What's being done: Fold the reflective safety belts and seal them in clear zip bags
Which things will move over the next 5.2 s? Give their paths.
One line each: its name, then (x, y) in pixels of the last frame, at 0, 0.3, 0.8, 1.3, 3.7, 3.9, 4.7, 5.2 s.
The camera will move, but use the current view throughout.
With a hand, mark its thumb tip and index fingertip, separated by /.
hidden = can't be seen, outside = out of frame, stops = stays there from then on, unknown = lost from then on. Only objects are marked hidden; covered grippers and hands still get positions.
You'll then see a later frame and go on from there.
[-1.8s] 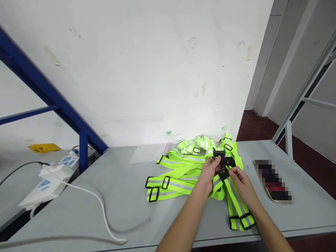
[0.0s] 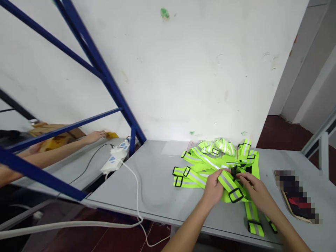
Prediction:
neon reflective safety belt with black buckle: (234, 179) (236, 179) (239, 181) (241, 178) (218, 166) (219, 171) (220, 167) (211, 170)
left hand: (226, 177)/(233, 173) (236, 179)/(238, 187) (230, 183)/(232, 179) (265, 249)/(258, 217) (215, 171)/(207, 162) (207, 162)/(201, 158) (202, 148)/(199, 150) (184, 143)/(190, 145)
right hand: (240, 177)/(236, 178) (240, 175)/(238, 176) (250, 153)/(256, 153) unknown

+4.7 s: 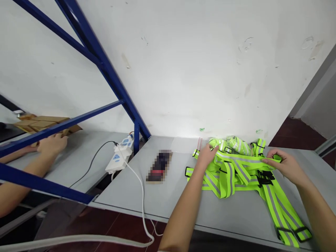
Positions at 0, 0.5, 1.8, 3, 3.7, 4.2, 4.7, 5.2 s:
neon reflective safety belt with black buckle: (239, 168) (232, 172) (232, 165) (229, 154) (226, 168) (230, 170) (227, 163) (237, 179)
left hand: (217, 147)/(212, 149) (202, 143)/(205, 144) (195, 148)/(196, 150) (186, 138)/(190, 139) (196, 147)/(187, 147) (195, 162)/(187, 148) (181, 153)/(186, 146) (214, 174)/(222, 157)

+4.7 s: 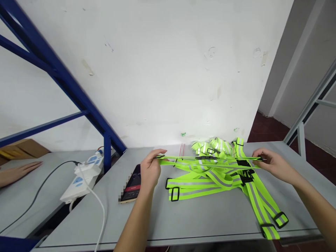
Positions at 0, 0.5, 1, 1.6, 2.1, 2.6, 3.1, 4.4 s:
neon reflective safety belt with black buckle: (208, 163) (219, 177) (229, 177) (227, 169) (226, 171) (221, 178) (219, 181) (222, 183)
left hand: (159, 161)/(165, 153) (196, 178)/(203, 158) (231, 157)/(236, 158) (224, 176)/(214, 152) (205, 171)/(210, 158) (205, 170)/(206, 156) (203, 218)/(205, 220) (184, 194)/(186, 195)
right hand: (254, 161)/(254, 159) (244, 163)/(244, 158) (243, 159)/(239, 156) (247, 154)/(243, 151) (250, 156)/(249, 152) (256, 160)/(252, 158) (251, 154)/(251, 154) (193, 194)/(194, 198)

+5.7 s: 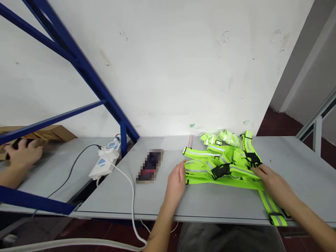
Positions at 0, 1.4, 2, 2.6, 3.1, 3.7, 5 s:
neon reflective safety belt with black buckle: (222, 173) (231, 172) (230, 173) (232, 174) (224, 177) (226, 170) (232, 171)
left hand: (183, 166)/(188, 160) (194, 172)/(194, 172) (193, 170)/(194, 174) (199, 174)/(198, 172) (195, 173)/(198, 169) (192, 173)/(195, 167) (195, 159)/(198, 168)
right hand: (267, 177)/(251, 170) (202, 169)/(199, 171) (197, 183)/(198, 181) (201, 172)/(201, 172) (217, 179)/(216, 165) (234, 162)/(229, 159) (278, 183)/(264, 171)

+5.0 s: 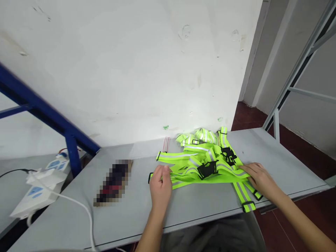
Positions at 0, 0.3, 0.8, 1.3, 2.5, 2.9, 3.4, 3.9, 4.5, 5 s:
neon reflective safety belt with black buckle: (207, 172) (206, 163) (203, 154) (194, 152) (220, 154) (234, 164) (232, 164) (231, 161) (231, 159) (228, 159)
left hand: (166, 167)/(171, 175) (144, 152)/(159, 158) (157, 135)/(160, 147) (137, 139)/(146, 150) (226, 182)/(218, 165) (297, 208)/(287, 180) (196, 158)/(196, 143) (200, 160)/(196, 152) (197, 160)/(194, 149) (192, 156)/(189, 155)
right hand: (249, 173)/(237, 165) (252, 160)/(245, 157) (240, 149)/(239, 150) (235, 145)/(229, 143) (231, 126)/(232, 127) (237, 132)/(237, 130) (241, 179)/(238, 162) (250, 169)/(243, 156) (251, 163)/(245, 154) (249, 164)/(243, 156)

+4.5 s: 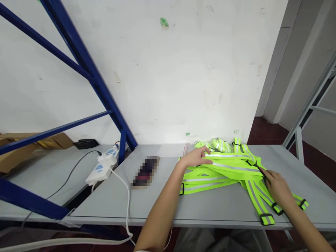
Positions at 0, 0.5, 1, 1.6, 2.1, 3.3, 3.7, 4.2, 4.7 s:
neon reflective safety belt with black buckle: (244, 170) (242, 171) (241, 171) (237, 166) (242, 175) (246, 170) (247, 171) stops
left hand: (212, 163)/(210, 154) (207, 162)/(205, 160) (209, 179)/(213, 170) (189, 161)/(202, 154) (233, 176)/(241, 164) (238, 139)/(237, 139) (256, 157)/(255, 152) (249, 185)/(249, 178) (249, 185)/(253, 172)
right hand: (267, 179)/(260, 169) (264, 180)/(259, 170) (265, 178)/(259, 168) (287, 184)/(275, 169) (290, 213)/(279, 204) (280, 212)/(278, 212) (279, 200)/(277, 195) (260, 183)/(262, 176) (260, 194)/(262, 176)

